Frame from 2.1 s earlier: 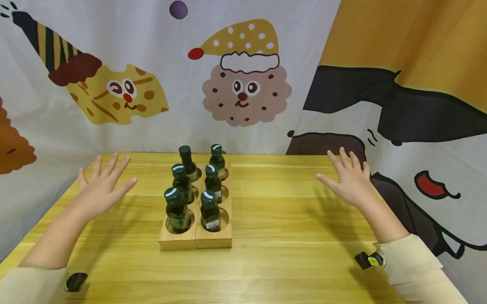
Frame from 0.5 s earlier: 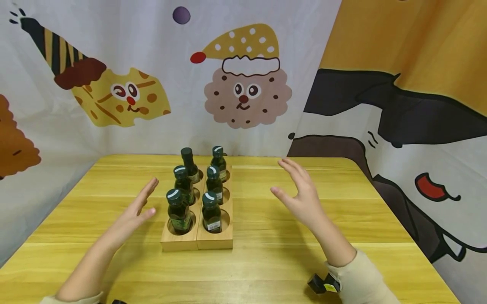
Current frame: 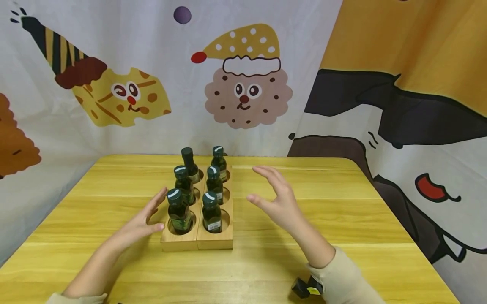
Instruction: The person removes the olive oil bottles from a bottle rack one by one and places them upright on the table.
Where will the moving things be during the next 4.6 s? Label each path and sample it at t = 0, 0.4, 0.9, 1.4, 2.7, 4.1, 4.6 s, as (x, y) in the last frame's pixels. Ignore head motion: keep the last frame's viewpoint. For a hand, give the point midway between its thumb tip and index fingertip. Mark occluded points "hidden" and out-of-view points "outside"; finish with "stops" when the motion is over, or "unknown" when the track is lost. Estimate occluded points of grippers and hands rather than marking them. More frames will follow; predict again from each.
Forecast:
small green olive oil bottle: (212, 214) (212, 214) (212, 214) (212, 214) (219, 203) (248, 159) (249, 154)
left hand: (166, 206) (169, 215) (169, 222) unknown
right hand: (251, 182) (235, 191) (218, 196) (209, 201) (217, 185) (249, 139) (249, 135)

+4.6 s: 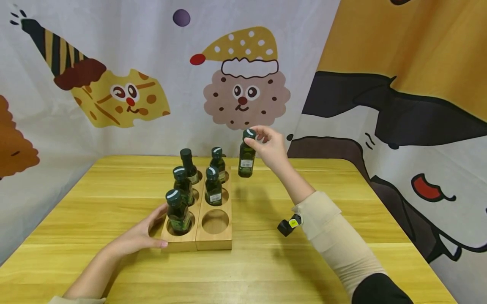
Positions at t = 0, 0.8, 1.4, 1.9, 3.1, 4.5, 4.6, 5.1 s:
small green olive oil bottle: (247, 155) (247, 167) (246, 174) stops
small green olive oil bottle: (214, 187) (214, 187) (214, 187) (214, 187) (212, 188) (217, 182) (218, 180) (231, 177)
right hand: (248, 136) (248, 151) (247, 158) (249, 156) (210, 172) (216, 161) (218, 160) (231, 156)

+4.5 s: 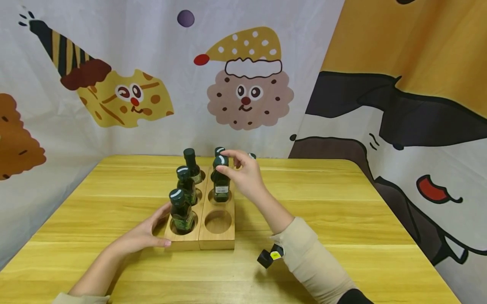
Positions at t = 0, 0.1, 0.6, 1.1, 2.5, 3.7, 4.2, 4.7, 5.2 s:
small green olive oil bottle: (221, 180) (223, 178) (236, 175) (255, 167) (276, 157) (271, 174) stops
right hand: (219, 161) (221, 160) (234, 156) (256, 150) (279, 137) (273, 158) (274, 158) (260, 148) (229, 146)

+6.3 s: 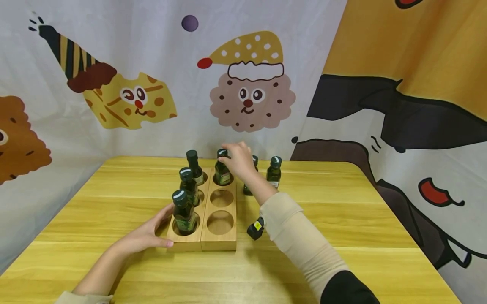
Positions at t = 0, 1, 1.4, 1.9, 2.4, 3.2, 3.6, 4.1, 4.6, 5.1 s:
small green olive oil bottle: (222, 168) (224, 164) (225, 159) (229, 156) (246, 155) (290, 149) (304, 150) (305, 156) (300, 168) (296, 176)
right hand: (220, 151) (220, 147) (221, 140) (226, 134) (244, 132) (294, 125) (309, 127) (310, 134) (303, 148) (299, 159)

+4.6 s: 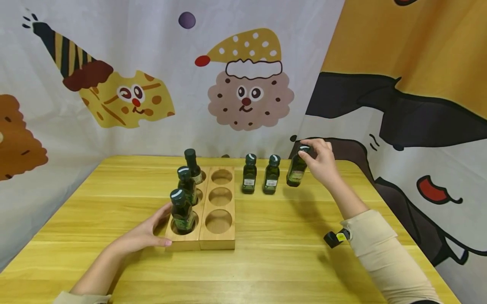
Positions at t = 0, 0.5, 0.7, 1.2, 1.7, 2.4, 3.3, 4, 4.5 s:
small green olive oil bottle: (298, 167) (294, 175) stops
right hand: (302, 147) (298, 157) (297, 159) (296, 158) (286, 155) (224, 179) (182, 194) (175, 196) (174, 196)

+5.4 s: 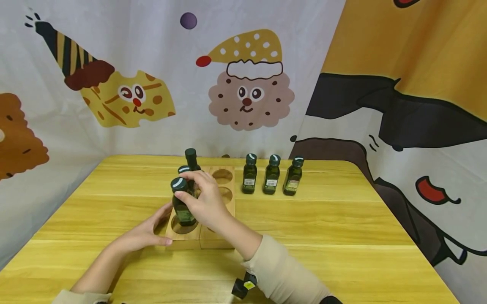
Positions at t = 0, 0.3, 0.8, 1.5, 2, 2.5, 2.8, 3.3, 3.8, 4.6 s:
small green olive oil bottle: (183, 203) (189, 197) (207, 189) (232, 179) (246, 175) (250, 172) (250, 175) (251, 183) (250, 189) (250, 190)
right hand: (177, 185) (183, 178) (203, 169) (232, 159) (246, 156) (252, 152) (254, 155) (253, 166) (252, 173) (252, 173)

